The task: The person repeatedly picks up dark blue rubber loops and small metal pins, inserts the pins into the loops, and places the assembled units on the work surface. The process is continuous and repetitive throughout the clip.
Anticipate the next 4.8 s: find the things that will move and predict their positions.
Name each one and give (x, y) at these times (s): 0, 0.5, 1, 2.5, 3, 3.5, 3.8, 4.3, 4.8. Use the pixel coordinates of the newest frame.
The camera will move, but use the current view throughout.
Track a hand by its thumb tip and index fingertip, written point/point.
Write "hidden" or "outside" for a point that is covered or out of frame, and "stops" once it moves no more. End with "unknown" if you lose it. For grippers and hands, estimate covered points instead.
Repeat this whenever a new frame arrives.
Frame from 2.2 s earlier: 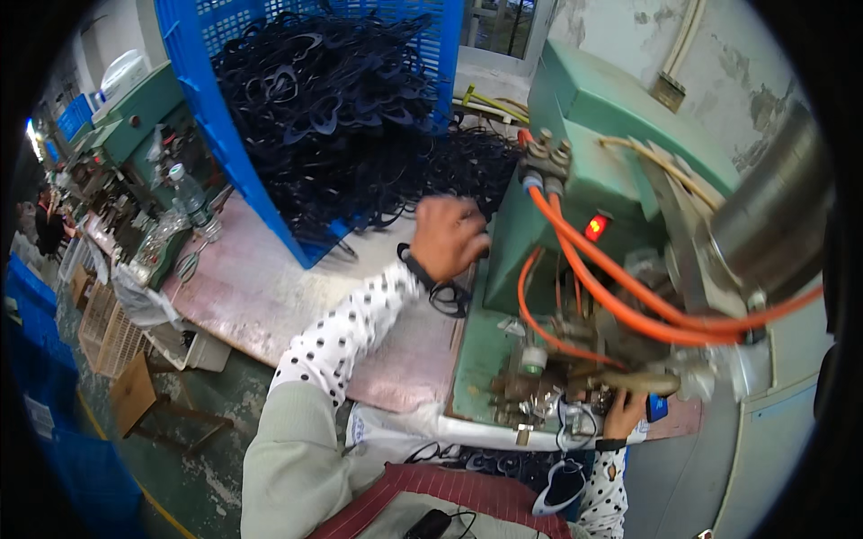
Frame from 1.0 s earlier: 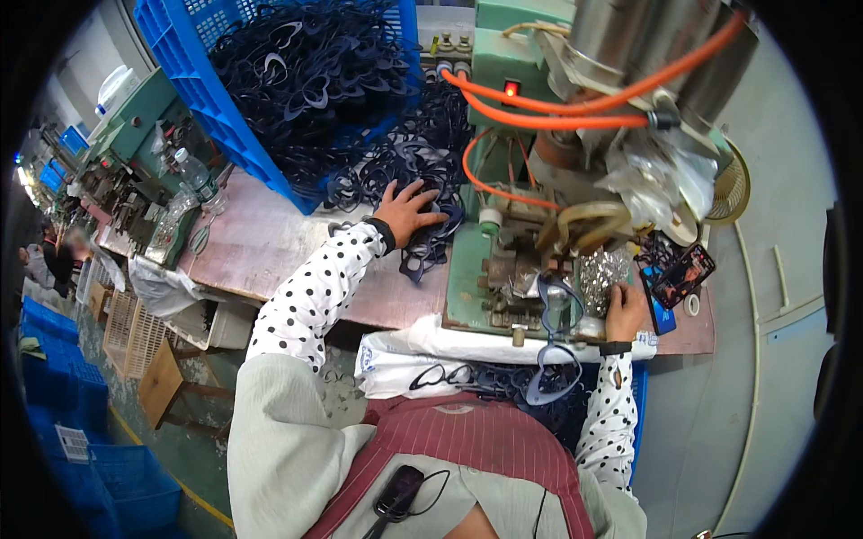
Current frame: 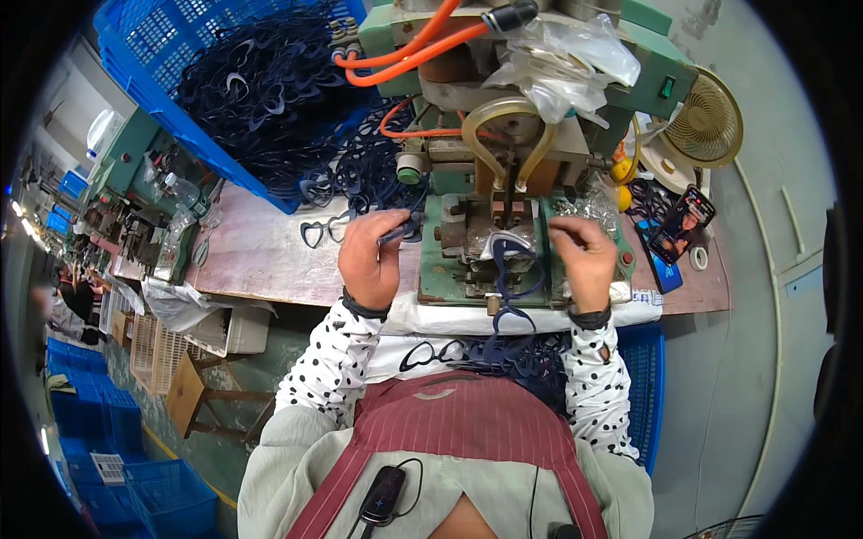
navy heart-shaped glasses frame: (402, 230) (427, 185) (519, 306) (525, 305) (517, 307) hidden hidden hidden hidden
navy heart-shaped glasses frame: hidden hidden hidden hidden (341, 180) (518, 307) stops
left hand: (394, 228)/(398, 219) (428, 192)/(424, 187) (516, 323)/(537, 301) (361, 231)/(371, 216) (354, 186)/(353, 188) (513, 323)/(533, 302) (515, 320)/(535, 299) (431, 235)/(435, 223) (372, 203)/(385, 189)
right hand: (554, 235)/(554, 222) (504, 232)/(532, 202) (603, 236)/(613, 224) (596, 243)/(596, 237) (517, 241)/(534, 216) (563, 225)/(580, 204) (587, 251)/(596, 237) (595, 245)/(597, 242) (602, 243)/(606, 237)

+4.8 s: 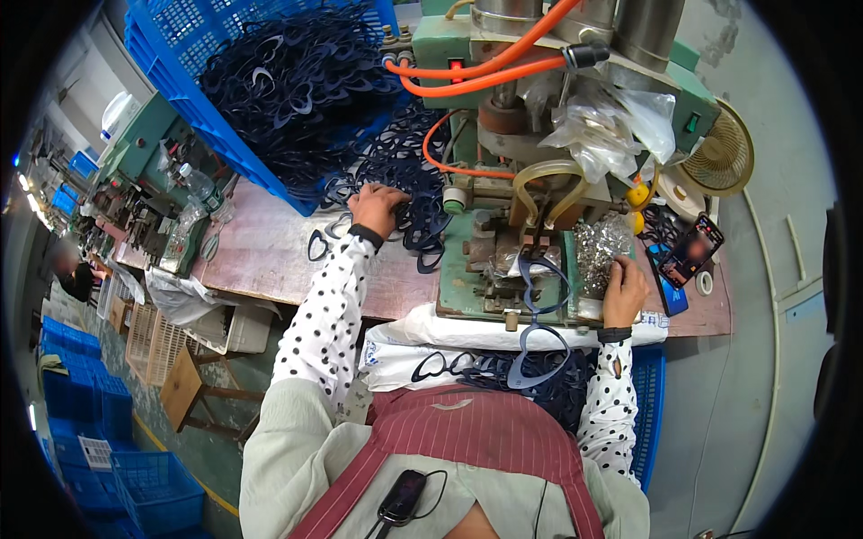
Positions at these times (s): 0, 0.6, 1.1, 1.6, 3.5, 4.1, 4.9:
navy heart-shaped glasses frame: hidden (429, 235) (514, 315) (538, 321) (529, 315) hidden hidden
navy heart-shaped glasses frame: hidden hidden hidden hidden (465, 280) (536, 322) (536, 322)
left hand: (392, 212)/(406, 199) (426, 237)/(424, 231) (506, 317)/(527, 309) (535, 336)/(559, 316) (465, 280)/(485, 261) (533, 336)/(559, 318) (420, 211)/(396, 214)
right hand: (615, 265)/(619, 260) (556, 264)/(557, 245) (532, 251)/(558, 224) (597, 278)/(606, 263) (535, 252)/(559, 227) (611, 268)/(622, 255) (613, 266)/(615, 266)

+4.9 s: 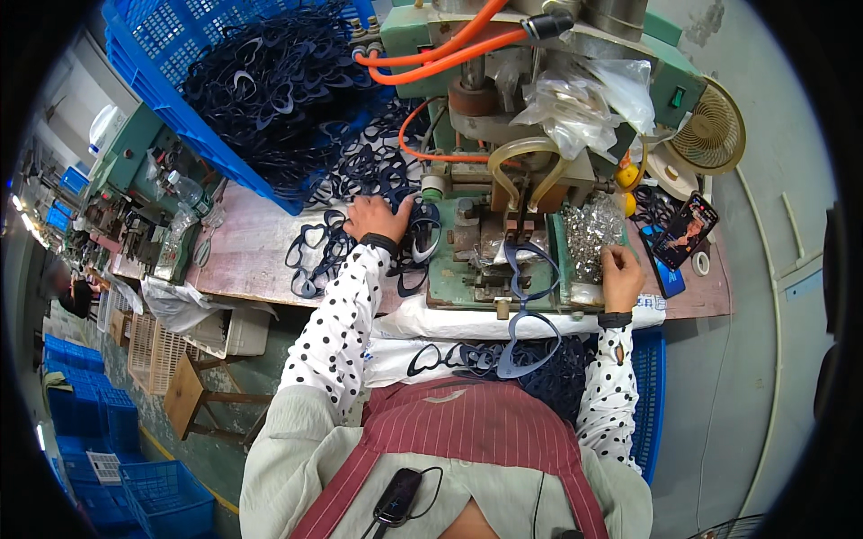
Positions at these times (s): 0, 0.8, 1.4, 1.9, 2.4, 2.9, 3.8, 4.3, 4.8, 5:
navy heart-shaped glasses frame: hidden (469, 297) (520, 339) (528, 308) (534, 307) (534, 307) (518, 302) hidden hidden hidden
navy heart-shaped glasses frame: hidden hidden hidden hidden hidden hidden (391, 238) (425, 169) (528, 307) (529, 309)
left hand: (407, 203)/(383, 207) (475, 284)/(493, 269) (521, 344)/(544, 333) (524, 321)/(553, 309) (421, 231)/(429, 216) (352, 208)/(352, 202) (401, 225)/(404, 204) (425, 180)/(438, 168) (516, 318)/(543, 306) (516, 317)/(543, 304)
right hand: (606, 249)/(607, 248) (558, 245)/(555, 230) (523, 236)/(549, 209) (591, 261)/(599, 249) (606, 249)/(609, 247) (609, 249)/(611, 245) (519, 239)/(541, 212) (519, 236)/(547, 209) (606, 238)/(617, 224) (594, 259)/(604, 244)

